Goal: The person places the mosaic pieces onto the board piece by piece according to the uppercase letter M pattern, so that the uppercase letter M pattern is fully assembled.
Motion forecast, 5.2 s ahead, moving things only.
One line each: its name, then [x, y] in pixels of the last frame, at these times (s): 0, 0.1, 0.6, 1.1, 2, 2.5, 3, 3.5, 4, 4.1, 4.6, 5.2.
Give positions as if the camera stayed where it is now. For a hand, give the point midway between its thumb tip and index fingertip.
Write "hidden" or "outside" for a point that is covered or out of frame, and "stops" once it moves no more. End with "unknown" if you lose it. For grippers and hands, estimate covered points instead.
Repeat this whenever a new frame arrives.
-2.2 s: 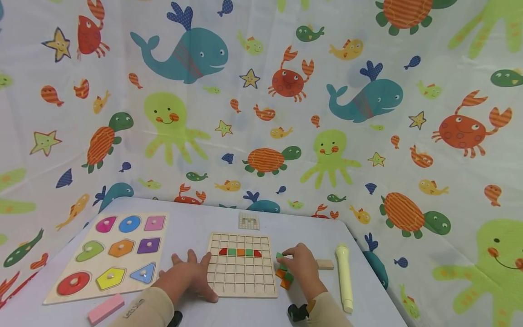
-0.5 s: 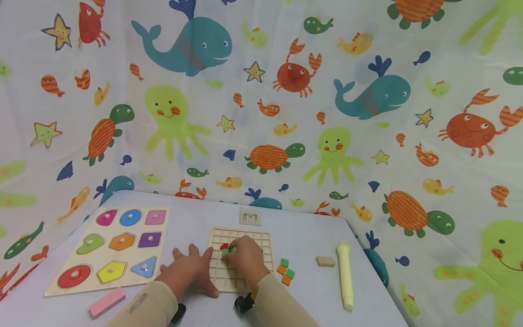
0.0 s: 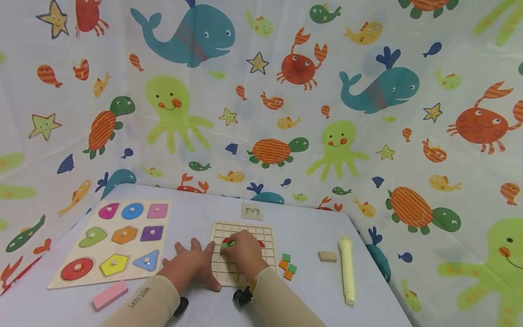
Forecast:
orange square mosaic tile: [288, 275] [288, 275] [288, 275] [288, 275] [288, 275] [288, 275] [287, 273] [286, 271] [285, 269] [283, 268] [261, 266] [234, 258]
right hand: [218, 250] [218, 251] [221, 251] [228, 260] [284, 279] [283, 279] [282, 276] [281, 276] [280, 273] [277, 272] [254, 270] [227, 263]

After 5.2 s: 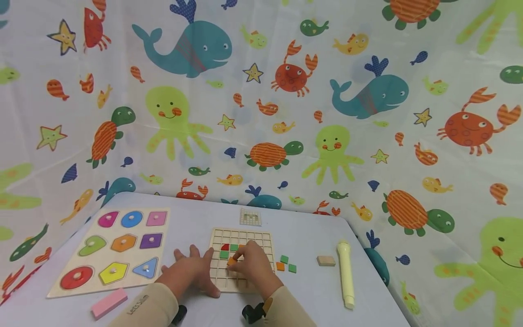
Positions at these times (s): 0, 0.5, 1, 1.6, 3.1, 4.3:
orange square mosaic tile: [232, 263] [223, 262] [219, 256] [223, 254] [227, 260] [227, 260]
right hand: [225, 268] [216, 266] [214, 258] [218, 263] [291, 269] [285, 268]

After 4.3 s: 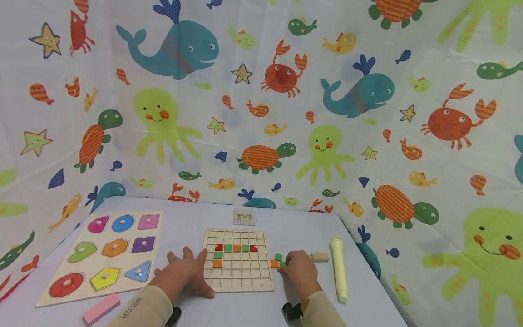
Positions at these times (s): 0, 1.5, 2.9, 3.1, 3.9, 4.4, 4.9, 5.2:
green square mosaic tile: [284, 263] hidden [236, 256] stops
right hand: [278, 270] [238, 261] [234, 260] [232, 259] [223, 267] [234, 271] [259, 267] [276, 258]

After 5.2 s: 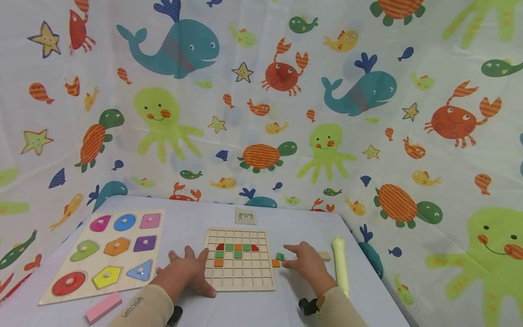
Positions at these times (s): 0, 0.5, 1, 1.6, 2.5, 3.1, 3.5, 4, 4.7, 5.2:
green square mosaic tile: [279, 256] [279, 256] [280, 256] [278, 250] [256, 253] stops
right hand: [278, 258] [275, 259] [274, 260] [273, 255] [250, 257] [255, 255] [256, 256] [272, 257] [278, 261] [273, 265]

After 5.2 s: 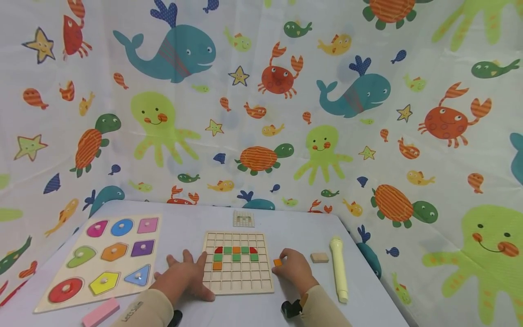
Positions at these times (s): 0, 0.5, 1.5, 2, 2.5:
orange square mosaic tile: [278, 263] [277, 263] [262, 265] [256, 262] hidden
right hand: [272, 267] [272, 268] [256, 269] [251, 267] unknown

